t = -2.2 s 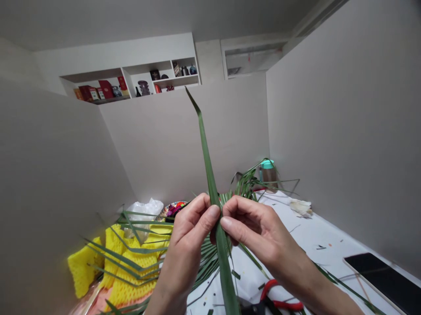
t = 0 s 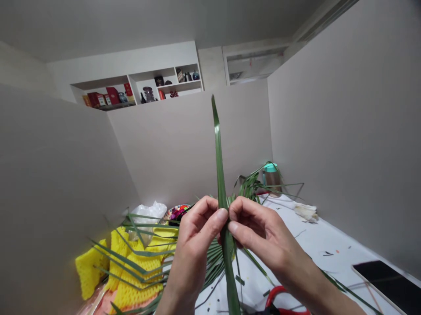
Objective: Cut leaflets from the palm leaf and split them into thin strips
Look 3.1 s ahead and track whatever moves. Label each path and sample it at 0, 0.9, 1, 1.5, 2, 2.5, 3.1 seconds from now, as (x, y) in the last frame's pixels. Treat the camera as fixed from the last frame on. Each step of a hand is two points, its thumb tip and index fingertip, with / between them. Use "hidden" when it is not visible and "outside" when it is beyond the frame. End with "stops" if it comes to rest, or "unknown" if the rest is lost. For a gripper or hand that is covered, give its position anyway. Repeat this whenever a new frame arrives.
right hand: (227, 222)/(240, 233) (226, 215)/(231, 223) (226, 216)/(230, 222) (225, 220)/(234, 231) (227, 221)/(238, 231) (221, 220)/(230, 230) (227, 222)/(239, 234)

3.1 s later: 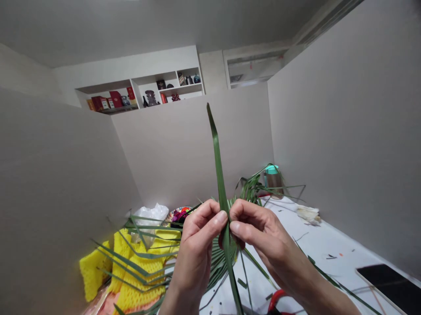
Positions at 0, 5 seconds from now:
left hand: (228, 210)/(227, 225) (216, 206)/(212, 235)

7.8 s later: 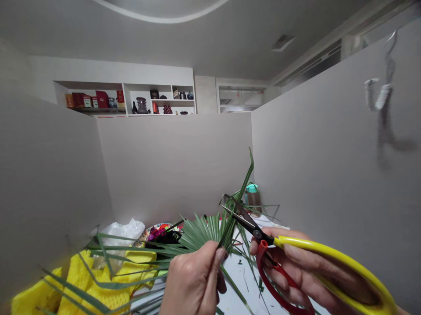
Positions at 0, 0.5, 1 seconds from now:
red and yellow handled scissors: (283, 252) (290, 236) (295, 236)
right hand: (279, 246)/(257, 243) (294, 243)/(270, 224) (305, 250)/(268, 219)

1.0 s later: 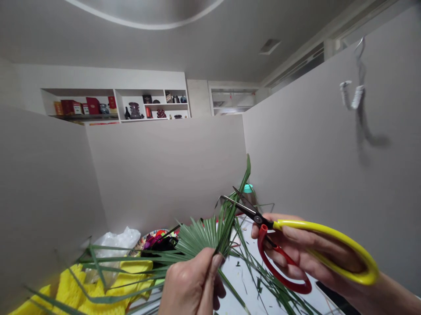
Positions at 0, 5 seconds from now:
red and yellow handled scissors: (282, 236) outside
right hand: (289, 250)/(257, 220) outside/(382, 310)

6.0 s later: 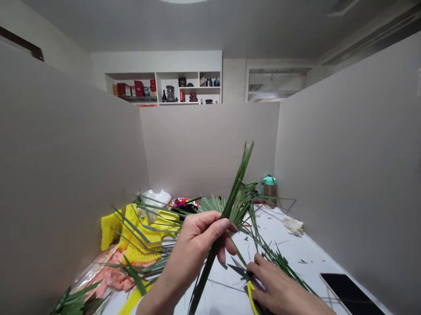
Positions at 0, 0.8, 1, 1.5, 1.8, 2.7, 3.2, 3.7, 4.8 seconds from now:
long green palm leaflet: (222, 223) (232, 215) (224, 209) (223, 210) (224, 213) (210, 225) (200, 225) (157, 222) (153, 223)
left hand: (231, 218)/(237, 235) (232, 220)/(231, 244) (219, 219)/(225, 215) (212, 217)/(218, 202) (218, 223)/(225, 205) (229, 225)/(230, 247) (220, 224)/(226, 234) (178, 203)/(183, 201) (169, 192)/(167, 215)
right hand: (259, 290)/(249, 279) (251, 193)/(241, 189) (264, 201)/(239, 195) (266, 203)/(259, 226) (270, 209)/(260, 227) (232, 230)/(229, 251) (229, 209)/(234, 239) (178, 215)/(182, 241) (185, 233)/(192, 263)

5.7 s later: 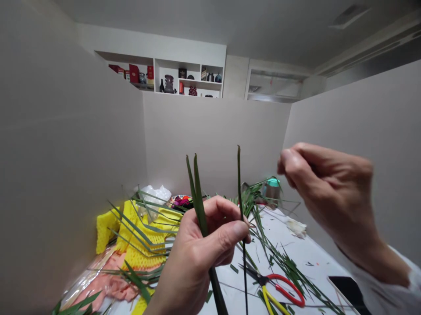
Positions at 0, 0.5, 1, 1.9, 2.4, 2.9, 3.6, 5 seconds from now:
long green palm leaflet: (207, 249) (191, 250) (190, 252) (278, 221) (277, 216) (275, 223) (293, 229) (288, 230)
left hand: (249, 222)/(240, 232) (214, 200)/(211, 207) (200, 189)/(197, 192) (283, 246)/(277, 255) (284, 243)/(276, 255) (282, 240)/(275, 252) (290, 240)/(298, 264) (296, 253)/(276, 248)
right hand: (280, 153)/(290, 183) (240, 296)/(224, 292) outside (288, 195)/(288, 219) (319, 186)/(310, 208) (290, 209)/(278, 215) (307, 205)/(304, 221) (299, 199)/(294, 211)

